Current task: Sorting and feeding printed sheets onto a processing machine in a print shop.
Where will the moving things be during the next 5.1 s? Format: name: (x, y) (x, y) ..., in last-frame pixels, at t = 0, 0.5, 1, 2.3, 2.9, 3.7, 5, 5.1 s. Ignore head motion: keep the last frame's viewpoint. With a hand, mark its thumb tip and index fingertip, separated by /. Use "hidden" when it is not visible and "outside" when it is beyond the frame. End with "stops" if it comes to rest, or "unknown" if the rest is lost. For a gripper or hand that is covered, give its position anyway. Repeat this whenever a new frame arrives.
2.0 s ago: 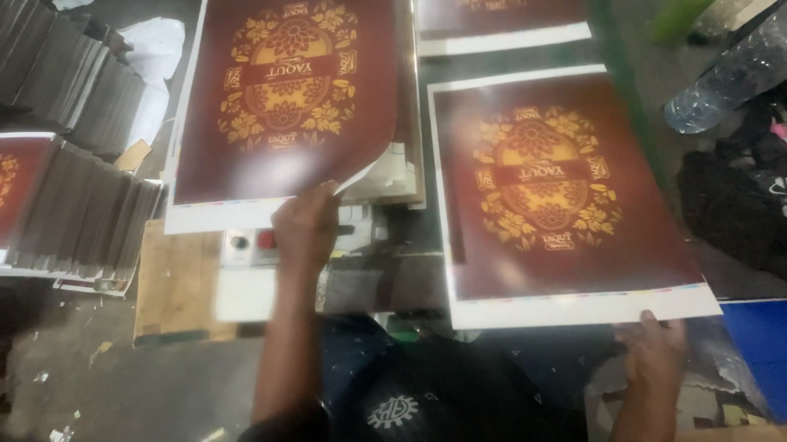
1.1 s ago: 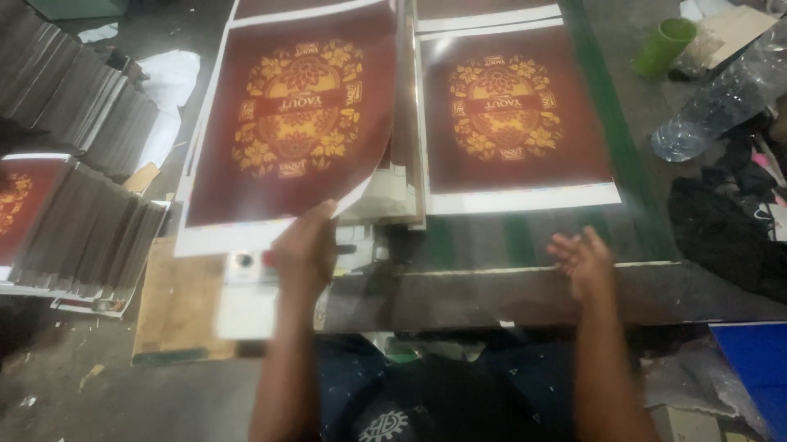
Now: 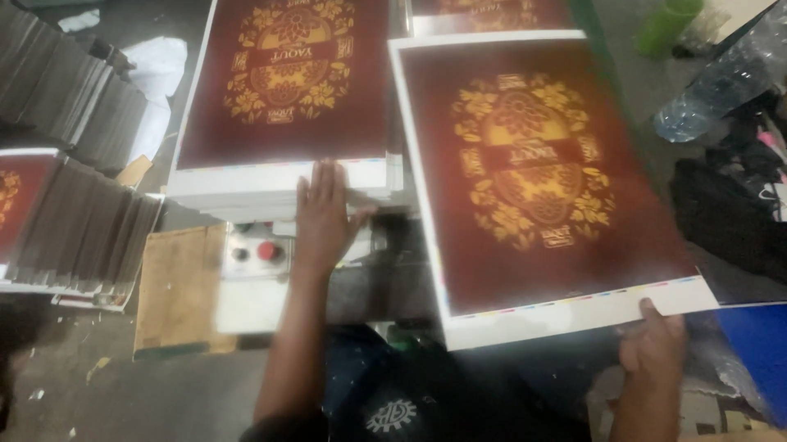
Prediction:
red and gold printed sheet: (531, 166) (527, 168) (494, 29) (494, 29) (494, 29) hidden hidden hidden
red and gold printed sheet: (290, 59) (290, 55) (291, 56) (540, 178) (520, 158) (497, 35) stops
red and gold printed sheet: hidden hidden hidden (288, 58) (291, 59) (381, 139) (542, 196) (533, 189)
red and gold printed sheet: hidden hidden hidden hidden hidden (241, 70) (291, 52) (298, 68)
left hand: (374, 208)/(336, 164) (350, 180)/(332, 176) (319, 163)/(321, 164) (366, 199)/(339, 160) (337, 158)/(339, 162) (487, 302)/(483, 284) (299, 136)/(306, 142) (310, 150)/(313, 163)
right hand: (642, 299)/(648, 280) (627, 276)/(630, 269) (599, 222)/(602, 219) (655, 311)/(654, 302) (621, 260)/(622, 252) (507, 277)/(485, 270) (655, 314)/(662, 305) (644, 305)/(650, 297)

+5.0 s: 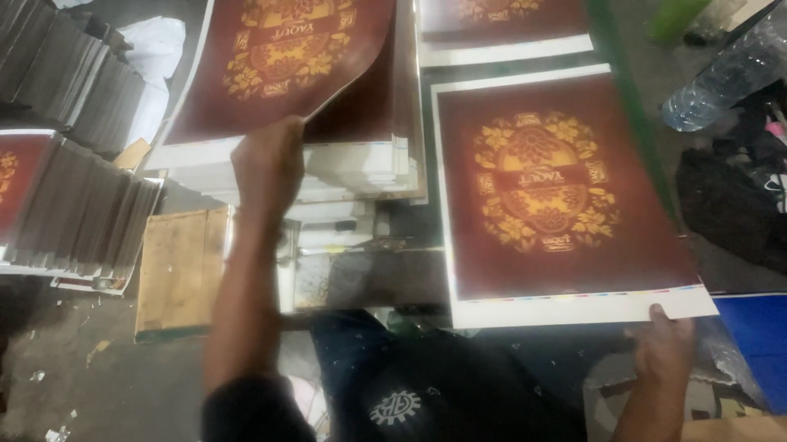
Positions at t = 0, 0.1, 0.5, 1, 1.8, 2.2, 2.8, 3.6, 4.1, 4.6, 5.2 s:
red and gold printed sheet: (544, 187) (535, 179) (521, 123) (501, 0) (501, 0) (501, 0) (501, 0) hidden hidden hidden hidden
red and gold printed sheet: (289, 37) (296, 53) (319, 89) (372, 125) (520, 157) (551, 183) (524, 131) (506, 0) stops
red and gold printed sheet: hidden hidden hidden (292, 21) (292, 21) (299, 40) (320, 91) (411, 136) (494, 156) (548, 184) (521, 133)
red and gold printed sheet: hidden hidden hidden hidden hidden hidden hidden (299, 39) (299, 39) (306, 33) (324, 84)
left hand: (298, 125)/(305, 131) (309, 139)/(312, 153) (372, 192)/(368, 198) (460, 267)/(449, 268) (354, 181)/(340, 143) (328, 154)/(327, 149) (353, 194)/(353, 199) (504, 308)/(491, 287) (363, 176)/(353, 145) (333, 147)/(333, 146) (374, 193)/(373, 195)
right hand: (654, 304)/(661, 295) (643, 295)/(649, 287) (610, 217)/(614, 209) (529, 266)/(520, 253) (634, 287)/(640, 271) (655, 307)/(661, 298) (607, 233)/(614, 225) (510, 278)/(493, 279) (613, 277)/(615, 264) (647, 301)/(653, 290) (608, 231)/(611, 227)

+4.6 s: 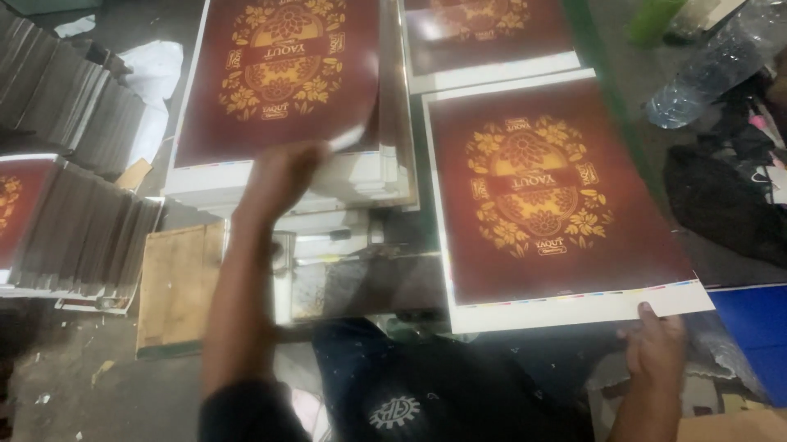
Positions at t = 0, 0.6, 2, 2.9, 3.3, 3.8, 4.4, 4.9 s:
red and gold printed sheet: (539, 190) (511, 141) (479, 17) (479, 17) hidden hidden hidden hidden
red and gold printed sheet: (285, 59) (288, 116) (515, 171) (503, 150) (505, 53) stops
red and gold printed sheet: hidden hidden (286, 66) (290, 74) (294, 83) (329, 94) (464, 148) (536, 184)
red and gold printed sheet: hidden hidden hidden hidden hidden (209, 128) (290, 98) (288, 85)
left hand: (326, 160)/(326, 158) (365, 205)/(364, 207) (347, 194)/(334, 160) (336, 164)/(335, 178) (343, 185)/(342, 186) (427, 221)/(424, 222) (387, 231)/(384, 217) (320, 197)/(325, 190)
right hand: (643, 304)/(649, 292) (602, 235)/(605, 230) (639, 300)/(641, 285) (609, 239)/(610, 232) (599, 257)/(606, 243) (507, 263)/(495, 240) (602, 280)/(607, 262) (662, 305)/(667, 296)

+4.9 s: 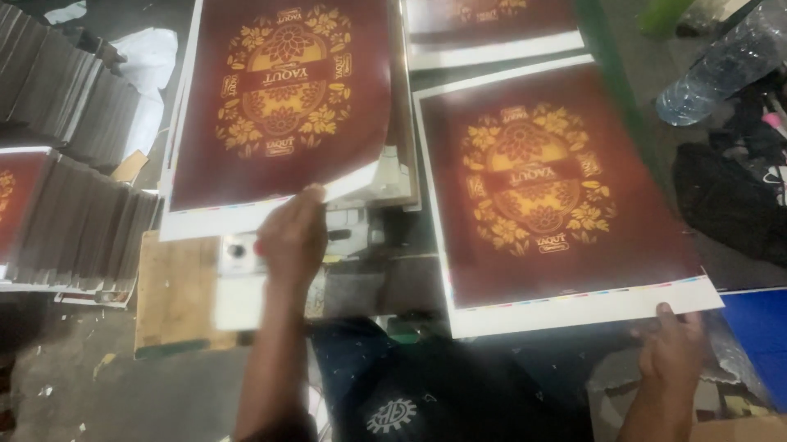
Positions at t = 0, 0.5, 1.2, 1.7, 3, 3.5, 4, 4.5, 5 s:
red and gold printed sheet: (536, 182) (510, 123) (506, 60) (506, 60) hidden hidden hidden hidden hidden
red and gold printed sheet: (285, 83) (288, 91) (383, 126) (485, 143) (487, 19) stops
red and gold printed sheet: hidden hidden (248, 58) (248, 58) (306, 103) (386, 145) (487, 154) (542, 182) (519, 154)
red and gold printed sheet: hidden hidden hidden hidden hidden (269, 52) (269, 52) (282, 58) (286, 55)
left hand: (318, 196)/(324, 189) (335, 205)/(336, 202) (481, 282)/(474, 266) (361, 194)/(335, 162) (345, 217)/(346, 219) (493, 301)/(488, 283) (360, 201)/(339, 166) (339, 178)/(323, 176) (311, 153)/(314, 164)
right hand: (662, 303)/(667, 294) (610, 220)/(615, 212) (498, 269)/(484, 269) (599, 272)/(601, 262) (584, 247)/(598, 238) (511, 271)/(494, 266) (601, 278)/(600, 269) (641, 301)/(647, 288) (602, 253)/(607, 246)

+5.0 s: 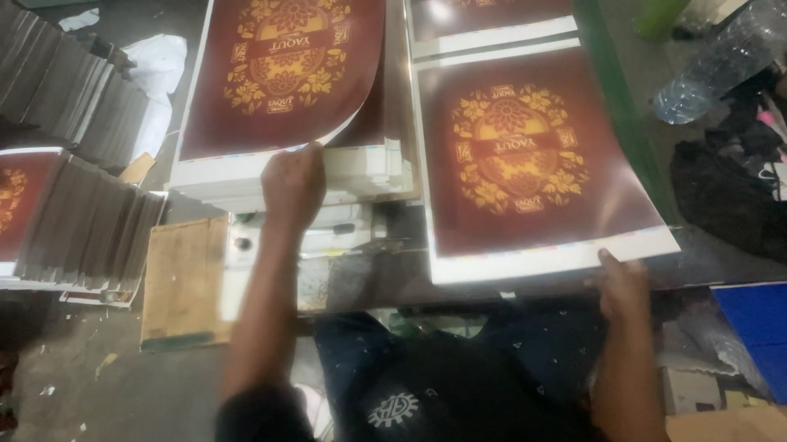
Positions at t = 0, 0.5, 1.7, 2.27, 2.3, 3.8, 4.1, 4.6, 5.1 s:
red and gold printed sheet: (519, 152) (481, 13) (481, 13) (481, 13) (481, 13) hidden hidden hidden hidden
red and gold printed sheet: (288, 54) (311, 103) (533, 165) (517, 159) (517, 156) (470, 30) (470, 30) (470, 30) hidden
red and gold printed sheet: hidden hidden (280, 57) (287, 63) (289, 66) (346, 140) (439, 146) (530, 182) (504, 140)
red and gold printed sheet: hidden hidden hidden hidden hidden (213, 138) (274, 115) (283, 100) (281, 99)
left hand: (313, 152)/(316, 163) (365, 219)/(366, 225) (334, 184)/(322, 157) (308, 154)/(309, 161) (313, 161)/(314, 167) (466, 282)/(462, 266) (382, 246)/(379, 227) (307, 213)/(313, 212) (322, 216)/(327, 209)
right hand: (603, 251)/(608, 244) (568, 256)/(570, 245) (641, 301)/(648, 283) (619, 277)/(623, 272) (616, 271)/(621, 264) (493, 251)/(483, 245) (590, 264)/(586, 258) (659, 304)/(666, 288) (614, 236)/(620, 227)

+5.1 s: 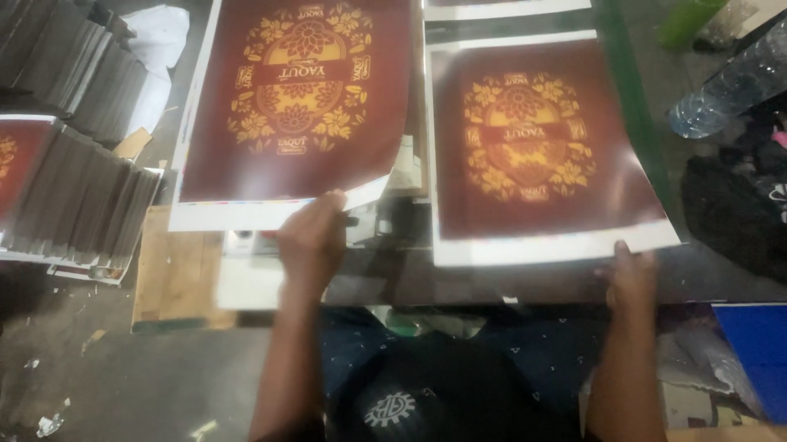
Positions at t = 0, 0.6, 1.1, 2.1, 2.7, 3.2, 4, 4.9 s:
red and gold printed sheet: (526, 138) (487, 40) (487, 40) (487, 40) hidden hidden hidden hidden
red and gold printed sheet: (300, 81) (306, 97) (394, 112) (535, 163) (521, 86) outside stops
red and gold printed sheet: hidden hidden (285, 34) (285, 34) (302, 37) (396, 112) (549, 158) (526, 102)
left hand: (333, 204)/(339, 197) (381, 237)/(373, 228) (472, 286)/(466, 256) (362, 163)/(344, 149) (325, 141)/(330, 142) (488, 273)/(483, 260) (375, 190)/(344, 146) (330, 129)/(333, 133)
right hand: (619, 242)/(626, 234) (548, 225)/(552, 212) (533, 250)/(523, 247) (632, 283)/(640, 275) (598, 178)/(598, 178) (496, 265)/(484, 258) (648, 291)/(653, 278) (596, 222)/(609, 216)

